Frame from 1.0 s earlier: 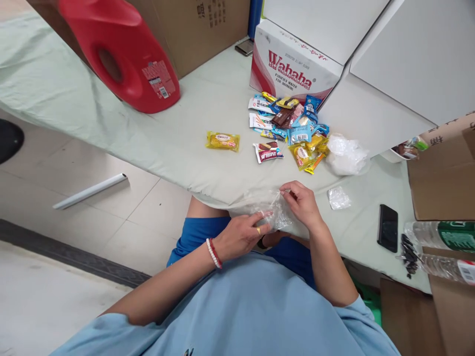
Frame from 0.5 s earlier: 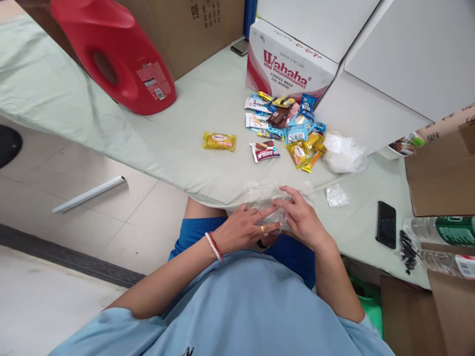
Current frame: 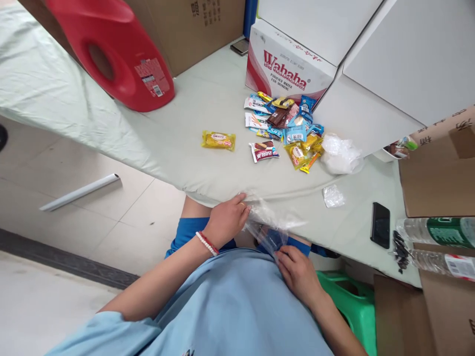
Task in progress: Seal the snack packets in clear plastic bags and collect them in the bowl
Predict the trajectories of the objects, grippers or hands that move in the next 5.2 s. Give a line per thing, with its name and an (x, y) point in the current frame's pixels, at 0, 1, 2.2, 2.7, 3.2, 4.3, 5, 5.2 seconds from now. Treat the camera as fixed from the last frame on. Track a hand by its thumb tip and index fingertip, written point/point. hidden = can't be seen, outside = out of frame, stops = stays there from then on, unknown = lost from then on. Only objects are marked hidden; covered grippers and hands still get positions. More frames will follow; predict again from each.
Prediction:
clear plastic bag: (269, 223) (272, 211) (276, 199) (269, 193) (281, 195) (272, 194) stops
white snack packets: (257, 112) (257, 112) (257, 112) (257, 112) (257, 112) (252, 107) (260, 87) (247, 98)
left hand: (249, 207)/(246, 212) (255, 185)/(253, 196) (251, 190)/(251, 173) (246, 186)/(249, 172) (263, 188)/(269, 183) (254, 180)/(252, 162) stops
right hand: (283, 259)/(275, 254) (282, 204)/(294, 191) (307, 195)/(313, 189) (272, 196)/(268, 191) (239, 208)/(238, 192) (267, 130)/(264, 121) (258, 95)/(266, 92) (252, 115)/(255, 101)

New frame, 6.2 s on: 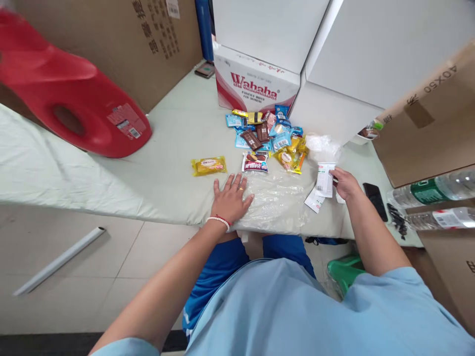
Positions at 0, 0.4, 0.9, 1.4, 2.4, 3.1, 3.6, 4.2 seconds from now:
clear plastic bag: (276, 202) (276, 202) (276, 202) (276, 202) (276, 202) (276, 202) (276, 202) (264, 215)
white snack packets: (321, 187) (319, 193) (323, 191) (323, 190) (272, 188) (263, 194) stops
left hand: (252, 194)/(248, 178) (252, 194)/(249, 177) (252, 194)/(248, 177) (253, 194)/(248, 177) (248, 190)/(248, 175) (248, 190)/(248, 176) (241, 188)/(241, 177) (253, 183)/(245, 179)
right hand: (327, 162)/(330, 161) (325, 183)/(331, 181) (316, 194)/(328, 182) (318, 193)/(332, 190) (279, 199)/(273, 184) (270, 202)/(263, 187) stops

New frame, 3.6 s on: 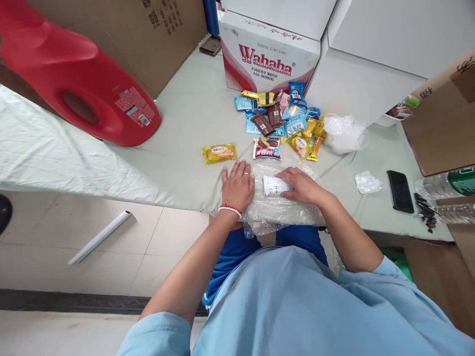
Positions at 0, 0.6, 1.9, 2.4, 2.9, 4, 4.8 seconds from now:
clear plastic bag: (278, 204) (276, 204) (276, 205) (276, 205) (276, 205) (284, 199) (276, 177)
white snack packets: (277, 186) (276, 186) (277, 185) (278, 183) (276, 186) (286, 184) (286, 184)
left hand: (252, 176)/(252, 165) (265, 171)/(257, 167) (260, 189)/(261, 178) (258, 190)/(259, 176) (259, 190)/(259, 175) (250, 214)/(254, 214) (270, 198)/(278, 192)
right hand: (284, 194)/(275, 178) (283, 194)/(274, 178) (284, 194)/(276, 177) (286, 191)/(277, 175) (281, 194)/(274, 178) (322, 207)/(318, 209) (292, 160)/(288, 155)

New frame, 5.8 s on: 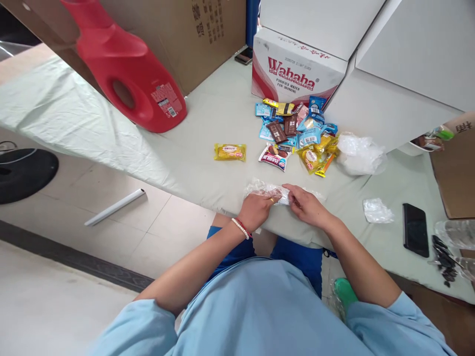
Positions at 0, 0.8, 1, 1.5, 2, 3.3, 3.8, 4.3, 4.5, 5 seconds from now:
clear plastic bag: (278, 193) (282, 194) (292, 192) (299, 195) (296, 194) (300, 198) (395, 198) (404, 160) (404, 153) (411, 154)
white snack packets: (282, 196) (280, 196) (286, 193) (292, 194) (292, 194) (300, 198) (397, 198) (404, 160) (404, 153) (411, 154)
left hand: (271, 201)/(282, 197) (259, 194)/(258, 195) (279, 199)/(280, 199) (283, 203)/(290, 193) (287, 206)/(291, 191) (306, 223)/(317, 219) (274, 203)/(282, 196) (263, 198)/(270, 195) stops
right hand: (293, 204)/(279, 188) (290, 210)/(273, 205) (287, 209)/(276, 206) (330, 202)/(328, 199) (318, 189)/(317, 191) (317, 205)/(308, 200) (402, 196)/(411, 194) (423, 154)/(418, 156) (411, 147)/(409, 152) (393, 177)/(392, 181)

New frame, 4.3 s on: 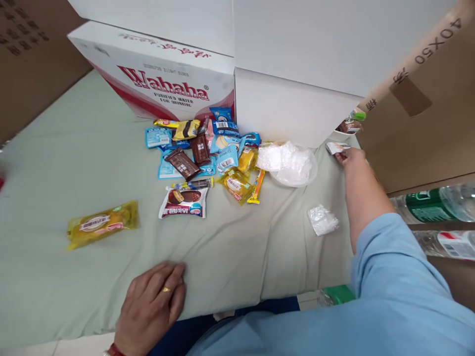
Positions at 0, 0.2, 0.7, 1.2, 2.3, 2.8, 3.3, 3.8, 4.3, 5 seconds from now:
clear plastic bag: (323, 220) (323, 220) (323, 220) (224, 259) (248, 266) (243, 273) (228, 285) (239, 286) (237, 302) (232, 324)
left hand: (178, 277)/(185, 269) (178, 278)/(185, 270) (179, 279)/(183, 271) (184, 286)/(196, 274) (222, 303)/(219, 273) (217, 301)/(224, 302) (208, 315)/(214, 316) (231, 290)/(226, 272) (206, 307)/(209, 305) (145, 339)/(154, 324)
right hand: (349, 139)/(347, 141) (338, 135)/(339, 139) (329, 179)/(330, 180) (240, 254)/(242, 253) (254, 282)/(263, 275) (254, 277)/(260, 261) (252, 288)/(250, 266) (255, 303)/(245, 306) (274, 298)/(271, 266) (296, 283)/(299, 268)

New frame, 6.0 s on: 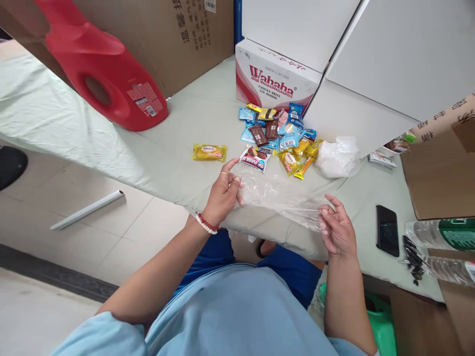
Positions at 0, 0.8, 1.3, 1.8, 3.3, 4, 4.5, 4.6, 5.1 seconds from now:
clear plastic bag: (282, 201) (283, 205) (285, 211) (274, 204) (270, 215) (270, 215) (270, 215) (270, 215) (277, 196)
brown chocolate packets: (265, 133) (265, 133) (265, 133) (265, 133) (278, 185) (277, 200) stops
left hand: (242, 176)/(238, 160) (259, 189)/(252, 171) (265, 199)/(270, 189) (258, 212)/(263, 188) (253, 207)/(256, 182) (253, 214)/(255, 185) (232, 208)/(250, 193) (224, 220)/(248, 212) (240, 191)/(239, 193)
right hand: (322, 209)/(325, 197) (316, 210)/(320, 205) (310, 210)/(316, 200) (293, 220)/(290, 215) (277, 189)/(273, 178) (277, 207)/(275, 194) (280, 221)/(279, 195) (285, 245)/(282, 213) (311, 210)/(308, 211)

